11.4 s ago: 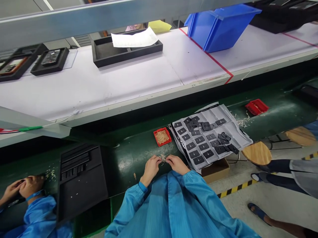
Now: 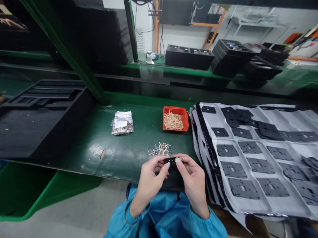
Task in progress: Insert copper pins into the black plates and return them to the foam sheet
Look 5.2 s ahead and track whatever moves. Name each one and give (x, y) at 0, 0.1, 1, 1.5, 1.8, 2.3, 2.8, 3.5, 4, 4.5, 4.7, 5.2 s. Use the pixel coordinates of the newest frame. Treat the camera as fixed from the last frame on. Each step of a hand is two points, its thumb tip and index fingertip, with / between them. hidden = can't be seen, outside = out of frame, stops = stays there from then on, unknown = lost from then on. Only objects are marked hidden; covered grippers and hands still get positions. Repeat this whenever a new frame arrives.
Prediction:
black slotted plate: (170, 161) (172, 163) (185, 174) (188, 176) hidden hidden hidden hidden hidden (157, 93) (166, 85) (166, 85)
left hand: (171, 164)/(171, 159) (171, 167)/(173, 163) (168, 169)/(175, 175) (163, 164)/(169, 171) (166, 165)/(172, 175) (175, 169)/(171, 178) (177, 183)/(184, 188) (180, 226)/(200, 236) (164, 208)/(175, 206) (163, 98)/(160, 94) (158, 126)/(157, 125) (153, 137)/(151, 141)
right hand: (177, 160)/(175, 161) (179, 162)/(178, 165) (181, 175)/(180, 176) (187, 171)/(191, 166) (190, 178)/(187, 189) (187, 184)/(187, 188) (195, 180)/(188, 181) (214, 231)/(205, 216) (199, 196)/(192, 202) (160, 186)/(158, 192) (161, 184)/(159, 190) (164, 165)/(161, 169)

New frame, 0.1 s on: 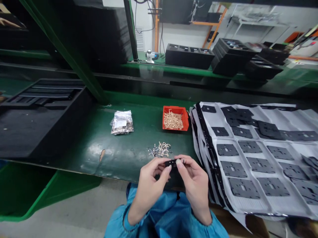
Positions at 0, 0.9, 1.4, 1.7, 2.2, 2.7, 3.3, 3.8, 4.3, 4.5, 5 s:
black slotted plate: (171, 163) (185, 174) (188, 176) hidden hidden hidden hidden hidden (157, 92) (166, 84) (166, 84)
left hand: (170, 167)/(172, 162) (168, 169)/(175, 175) (163, 164)/(169, 171) (166, 165)/(171, 175) (175, 168)/(170, 178) (177, 183)/(184, 188) (180, 226)/(200, 237) (164, 208)/(175, 206) (163, 98)/(160, 93) (158, 125)/(157, 125) (153, 137)/(150, 140)
right hand: (178, 162)/(177, 164) (180, 175)/(180, 175) (187, 171)/(191, 166) (189, 178)/(187, 189) (187, 184)/(186, 188) (194, 180)/(188, 180) (214, 231)/(205, 216) (199, 196)/(192, 202) (160, 186)/(158, 191) (160, 184)/(159, 190) (164, 165)/(161, 169)

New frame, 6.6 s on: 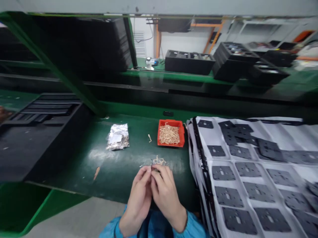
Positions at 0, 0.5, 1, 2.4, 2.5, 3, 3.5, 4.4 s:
black slotted plate: (205, 124) (205, 124) (205, 124) (205, 124) (205, 124) (210, 135) (194, 126) (166, 176)
right hand: (155, 177)/(147, 174) (144, 169)/(146, 169) (171, 151)/(170, 141) (159, 171)/(155, 174) (160, 171)/(156, 173) (163, 169)/(159, 172) (170, 170)/(166, 171) (175, 174)/(172, 178)

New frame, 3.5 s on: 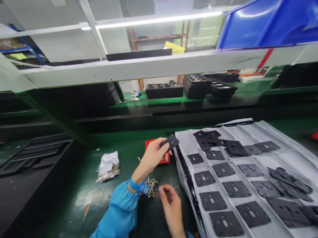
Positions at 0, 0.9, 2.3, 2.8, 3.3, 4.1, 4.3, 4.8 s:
black slotted plate: (170, 142) (149, 193) (149, 196) (143, 204) (143, 211) (151, 215) (151, 230) outside
left hand: (171, 143)/(172, 143) (152, 191)/(150, 192) (146, 190)/(150, 195) (148, 195)/(144, 199) (136, 193)/(143, 205) (148, 223)/(155, 221) outside/(160, 236) outside
right hand: (161, 189)/(159, 192) (157, 188)/(157, 193) (158, 197)/(159, 189) (158, 206)/(156, 218) (162, 207)/(161, 200) (168, 206)/(163, 216) (174, 219)/(168, 232) outside

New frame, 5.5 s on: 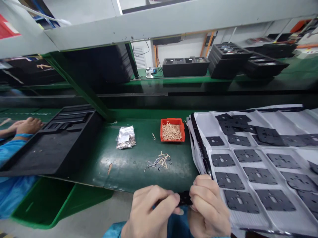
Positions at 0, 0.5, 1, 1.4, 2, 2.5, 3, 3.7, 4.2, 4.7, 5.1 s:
black slotted plate: (182, 198) (151, 117) (177, 112) stops
small bent copper pin: (154, 137) (154, 137) (153, 136) (154, 145) (162, 164) (162, 167) (163, 172) (165, 177) (166, 181) (163, 167) hidden
left hand: (170, 197)/(179, 203) (153, 113)/(151, 116) (157, 137)/(156, 135) (157, 145)/(157, 148) (162, 161)/(158, 165) (159, 164)/(158, 170) (158, 166)/(160, 174) (160, 170)/(163, 180) (160, 173)/(164, 181) (164, 172)/(165, 171) (115, 148)/(121, 120)
right hand: (198, 198)/(189, 211) (160, 169)/(158, 168) (162, 171)/(160, 175) (159, 169)/(157, 175) (165, 171)/(159, 178) (166, 174)/(161, 180) (166, 178)/(160, 184) (168, 182)/(161, 192) (168, 186)/(164, 195) (163, 180)/(157, 181) (163, 145)/(163, 142)

